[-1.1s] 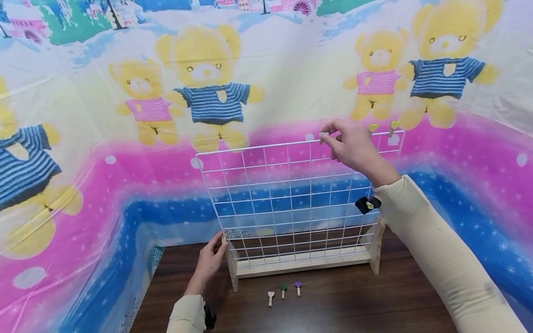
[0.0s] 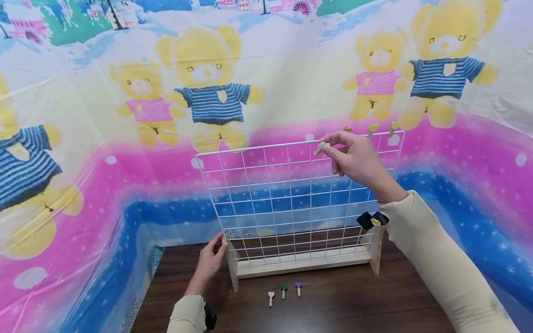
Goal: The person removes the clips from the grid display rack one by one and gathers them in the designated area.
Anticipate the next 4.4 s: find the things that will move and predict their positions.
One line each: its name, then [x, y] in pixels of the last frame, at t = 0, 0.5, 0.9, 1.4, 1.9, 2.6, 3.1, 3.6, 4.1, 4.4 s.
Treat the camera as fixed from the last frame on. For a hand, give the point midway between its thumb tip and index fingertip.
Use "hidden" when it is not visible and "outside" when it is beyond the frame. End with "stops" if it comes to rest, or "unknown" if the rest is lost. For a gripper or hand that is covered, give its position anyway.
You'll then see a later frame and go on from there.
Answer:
white heart clip: [321, 148] [319, 186] [317, 216] [314, 250] [313, 269] [310, 280] stops
right hand: [313, 148] [309, 184] [307, 212] [305, 245] [304, 261] [301, 272] stops

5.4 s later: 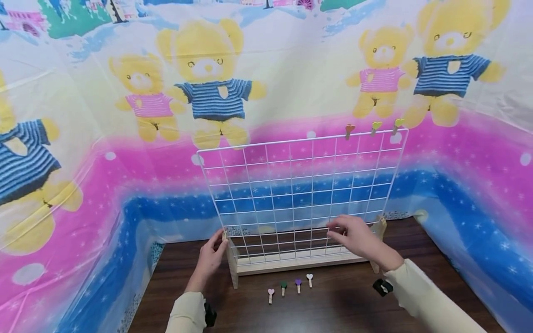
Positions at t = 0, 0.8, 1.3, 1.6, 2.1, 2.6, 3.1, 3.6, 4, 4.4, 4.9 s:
orange heart clip: [350, 130] [350, 130] [350, 130] [350, 130] [349, 131] [349, 132] [350, 130] [345, 156] [338, 188] [335, 215] [330, 245]
right hand: [319, 228] [338, 166] [340, 135] [339, 128] [336, 130] [337, 132] [340, 129] [336, 153] [328, 186] [324, 211] [319, 239]

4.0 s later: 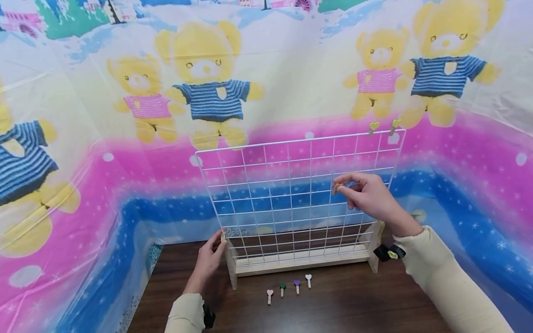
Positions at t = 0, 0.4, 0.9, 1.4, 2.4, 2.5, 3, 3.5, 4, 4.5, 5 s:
orange heart clip: [336, 188] [333, 215] [329, 245] [327, 266] [324, 281] stops
right hand: [327, 186] [323, 212] [318, 239] [316, 259] [313, 271] [313, 271] [314, 272] [313, 271] [317, 269] [325, 247] [333, 222]

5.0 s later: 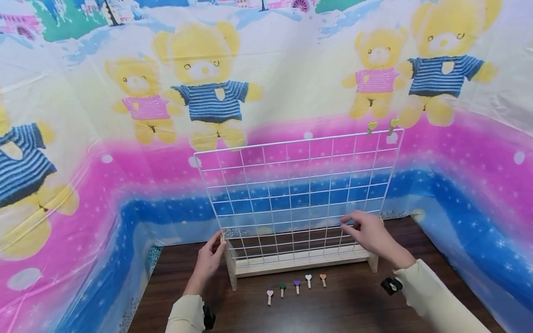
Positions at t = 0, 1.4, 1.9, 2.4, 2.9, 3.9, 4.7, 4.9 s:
yellow heart clip: [372, 128] [372, 128] [370, 128] [370, 129] [369, 130] [357, 189] [343, 238] [341, 247]
right hand: [332, 222] [359, 125] [359, 125] [357, 127] [358, 128] [345, 186] [332, 233] [331, 240]

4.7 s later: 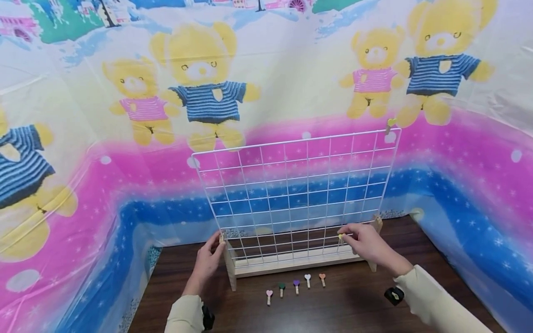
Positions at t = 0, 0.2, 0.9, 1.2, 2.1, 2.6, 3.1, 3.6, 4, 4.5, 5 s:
yellow heart clip: [341, 238] [340, 247] [338, 268] [338, 274] [337, 278] stops
right hand: [330, 233] [329, 240] [329, 260] [329, 265] [328, 270] [327, 270] [327, 269] [330, 263] [337, 253] [348, 230] [358, 204]

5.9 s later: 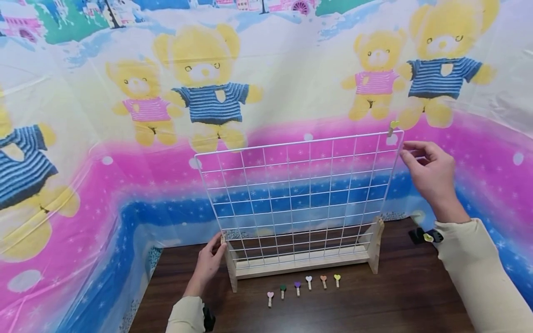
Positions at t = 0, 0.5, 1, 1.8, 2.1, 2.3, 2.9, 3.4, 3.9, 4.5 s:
yellow heart clip: [393, 128] [393, 128] [392, 127] [391, 127] [392, 124] [394, 123] [397, 149] [388, 189] [374, 222] [361, 254]
right hand: [390, 148] [386, 128] [378, 127] [376, 124] [378, 122] [381, 120] [383, 145] [374, 184] [361, 216] [350, 246]

